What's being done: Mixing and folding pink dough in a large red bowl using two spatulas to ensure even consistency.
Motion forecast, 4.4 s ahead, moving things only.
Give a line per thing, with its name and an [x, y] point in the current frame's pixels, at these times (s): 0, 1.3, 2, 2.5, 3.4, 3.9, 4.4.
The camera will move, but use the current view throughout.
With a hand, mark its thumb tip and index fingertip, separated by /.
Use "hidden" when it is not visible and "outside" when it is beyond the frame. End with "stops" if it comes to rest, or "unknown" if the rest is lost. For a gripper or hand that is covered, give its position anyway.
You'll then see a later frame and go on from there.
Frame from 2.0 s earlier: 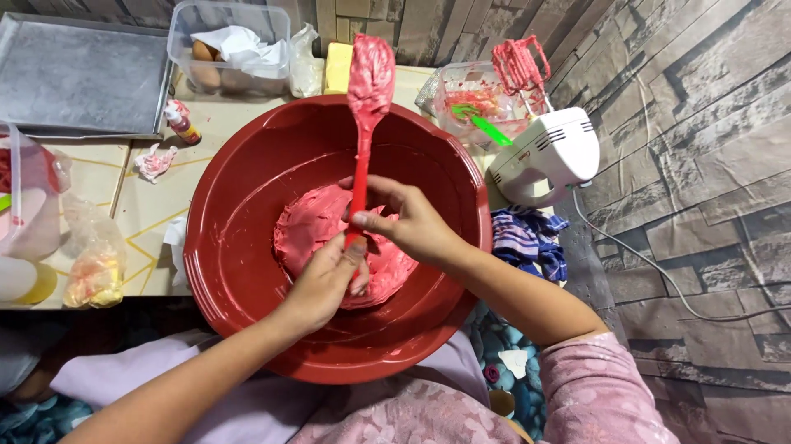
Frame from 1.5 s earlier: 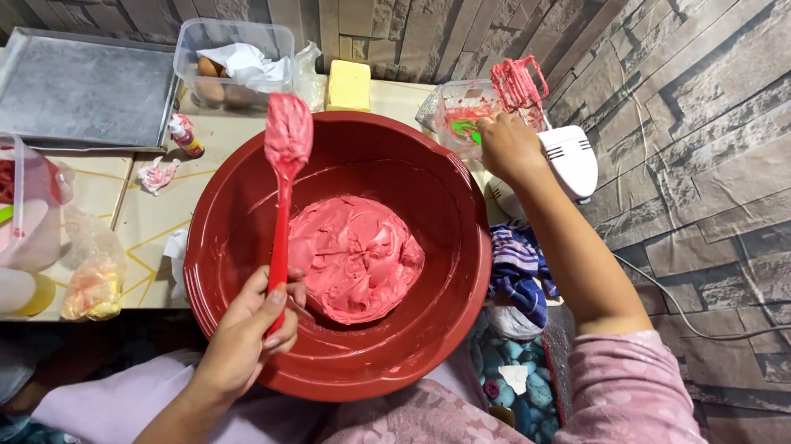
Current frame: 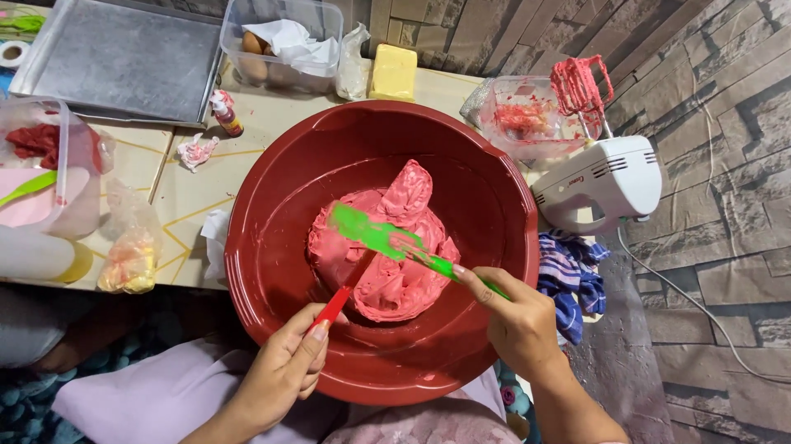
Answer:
red spatula: [370, 254] [377, 262] [361, 270] [354, 248] [354, 262] [365, 261] [356, 254]
green spatula: [413, 250] [435, 187] [447, 218] [489, 230] [424, 222] [458, 183] [456, 220]
left hand: [326, 327]/[347, 325] [311, 333]/[329, 310] [311, 328]/[324, 307] [298, 314]/[315, 304] [305, 319]/[319, 296] [312, 320]/[323, 297] [303, 321]/[316, 304]
right hand: [513, 290]/[460, 271] [464, 245]/[467, 208] [486, 278]/[482, 243] [530, 294]/[529, 261] [503, 278]/[468, 247] [478, 243]/[484, 204] [501, 277]/[490, 242]

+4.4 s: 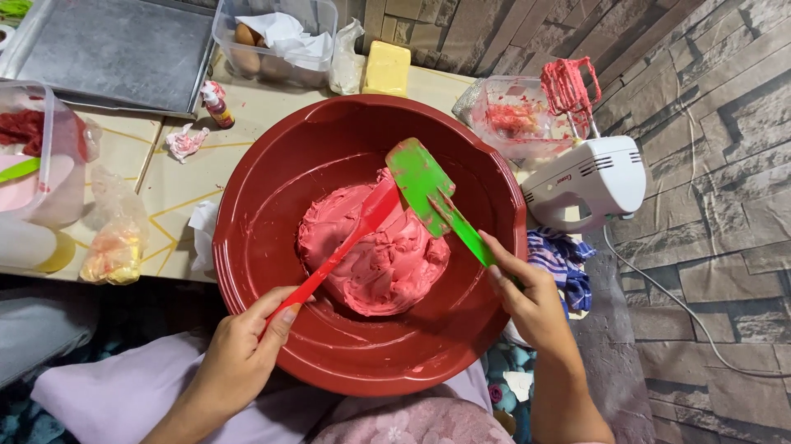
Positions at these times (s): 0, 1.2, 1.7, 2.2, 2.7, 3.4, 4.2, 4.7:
red spatula: [347, 244] [349, 243] [363, 254] [346, 237] [356, 245] [372, 262] [345, 239] [347, 233]
green spatula: [447, 212] [452, 202] [418, 193] [483, 215] [457, 203] [450, 179] [460, 203] [500, 210]
left hand: [292, 310]/[306, 294] [288, 307]/[316, 306] [307, 310]/[329, 308] [289, 300]/[316, 301] [296, 306]/[321, 307] [301, 320]/[330, 313] [283, 302]/[304, 316] [289, 297]/[315, 306]
right hand: [490, 269]/[481, 235] [516, 274]/[488, 230] [455, 251]/[449, 216] [521, 276]/[521, 243] [512, 264]/[494, 231] [482, 238]/[483, 207] [491, 258]/[496, 229] [525, 261]/[534, 234]

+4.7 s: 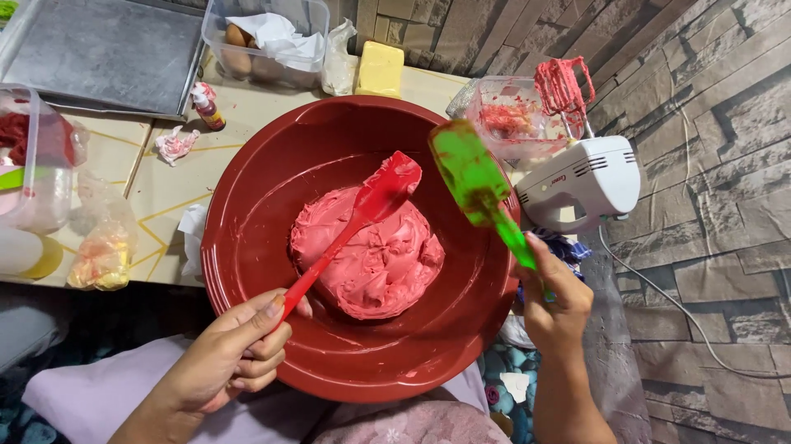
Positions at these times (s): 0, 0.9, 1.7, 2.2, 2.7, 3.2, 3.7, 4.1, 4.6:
red spatula: [341, 239] [329, 237] [343, 262] [340, 269] [349, 258] [349, 260] [351, 263] [359, 267] [344, 262]
green spatula: [497, 215] [466, 257] [429, 236] [430, 229] [461, 204] [456, 207] [439, 217] [455, 187] [440, 200]
left hand: [282, 306]/[309, 315] [279, 305]/[297, 311] [289, 316]/[314, 322] [292, 318]/[318, 324] [293, 318]/[319, 323] [292, 319]/[316, 320] [295, 321]/[314, 313] [302, 324]/[322, 316] [296, 321]/[305, 297]
right hand: [523, 267]/[533, 239] [502, 284]/[490, 263] [518, 273]/[478, 253] [497, 267]/[476, 249] [510, 256]/[499, 234] [523, 266]/[495, 233] [517, 257]/[484, 237] [491, 237]/[488, 209] [476, 248]/[471, 219]

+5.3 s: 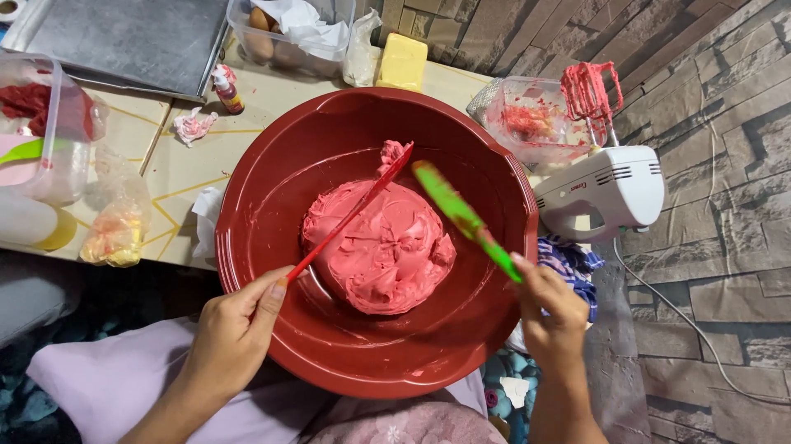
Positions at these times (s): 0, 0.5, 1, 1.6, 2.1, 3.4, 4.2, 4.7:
red spatula: [340, 227] [332, 245] [341, 245] [322, 237] [324, 245] [334, 247] [342, 254] [343, 246]
green spatula: [476, 231] [435, 241] [425, 232] [452, 207] [463, 201] [442, 240] [429, 217] [464, 201]
left hand: [278, 287]/[293, 267] [292, 293]/[295, 266] [297, 299]/[302, 274] [261, 305]/[263, 272] [265, 308]/[267, 277] [271, 305]/[277, 273] [283, 309]/[289, 277] [275, 302]/[289, 273]
right hand: [519, 282]/[517, 257] [503, 289]/[471, 265] [493, 288]/[469, 264] [501, 276]/[483, 232] [494, 266]/[495, 225] [502, 290]/[486, 264] [491, 279]/[475, 253] [508, 274]/[499, 233]

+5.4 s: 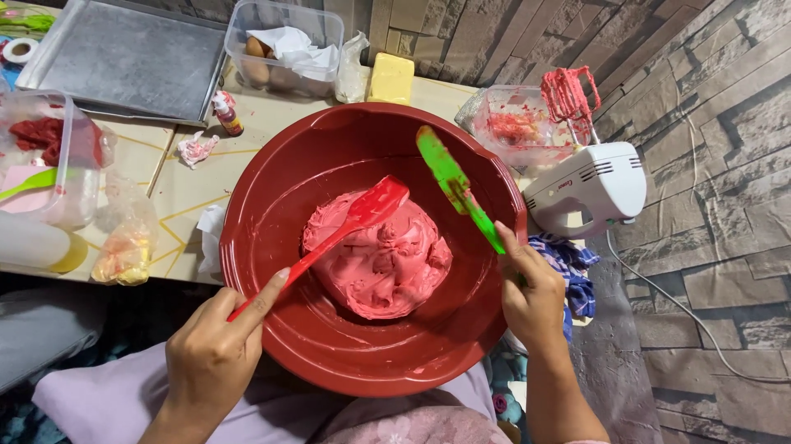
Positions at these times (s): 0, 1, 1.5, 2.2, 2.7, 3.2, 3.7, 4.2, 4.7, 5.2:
red spatula: [328, 243] [324, 249] [335, 249] [358, 252] [360, 255] [362, 257] [341, 256] [336, 234] [354, 244] [350, 235]
green spatula: [467, 201] [413, 235] [461, 199] [476, 182] [453, 172] [450, 180] [443, 210] [491, 249] [460, 191] [468, 175]
left hand: [239, 296]/[281, 270] [228, 302]/[280, 273] [236, 299]/[290, 273] [293, 313]/[293, 279] [306, 307]/[311, 277] [306, 308]/[316, 275] [293, 306]/[301, 275] [278, 297]/[283, 272] [298, 300]/[306, 270] [292, 296]/[303, 266]
right hand: [517, 281]/[499, 227] [486, 278]/[458, 258] [500, 258]/[497, 233] [502, 244]/[505, 209] [479, 241]/[482, 207] [478, 244]/[479, 212] [479, 265]/[476, 236] [535, 299]/[531, 268] [501, 253]/[494, 220] [502, 244]/[495, 212]

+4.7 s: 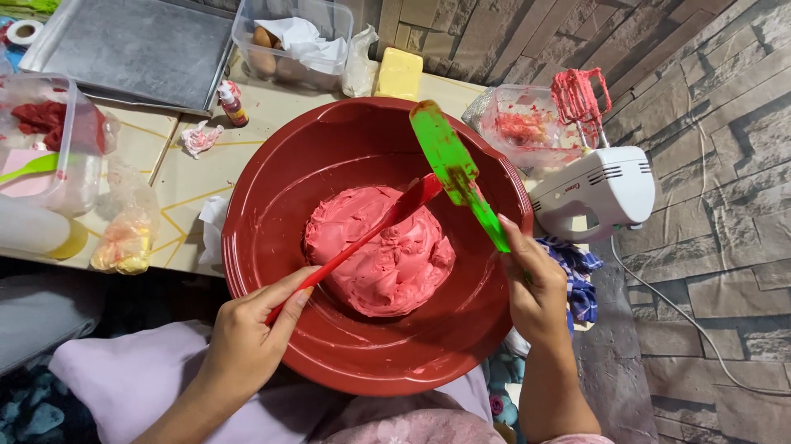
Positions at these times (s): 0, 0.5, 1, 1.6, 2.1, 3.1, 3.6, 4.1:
red spatula: [361, 241] [357, 232] [358, 221] [349, 224] [342, 214] [338, 227] [343, 229] [317, 225]
green spatula: [470, 191] [478, 175] [490, 173] [504, 197] [474, 233] [472, 216] [448, 228] [456, 230]
left hand: [302, 296]/[311, 266] [297, 291]/[308, 261] [281, 291]/[292, 262] [279, 290]/[301, 273] [272, 283]/[298, 270] [276, 298]/[280, 260] [275, 307]/[276, 270] [253, 305]/[254, 268]
right hand: [509, 256]/[503, 222] [510, 246]/[504, 214] [520, 249]/[520, 202] [548, 268]/[535, 225] [535, 279]/[504, 253] [524, 270]/[518, 248] [505, 287]/[489, 258] [510, 280]/[500, 258]

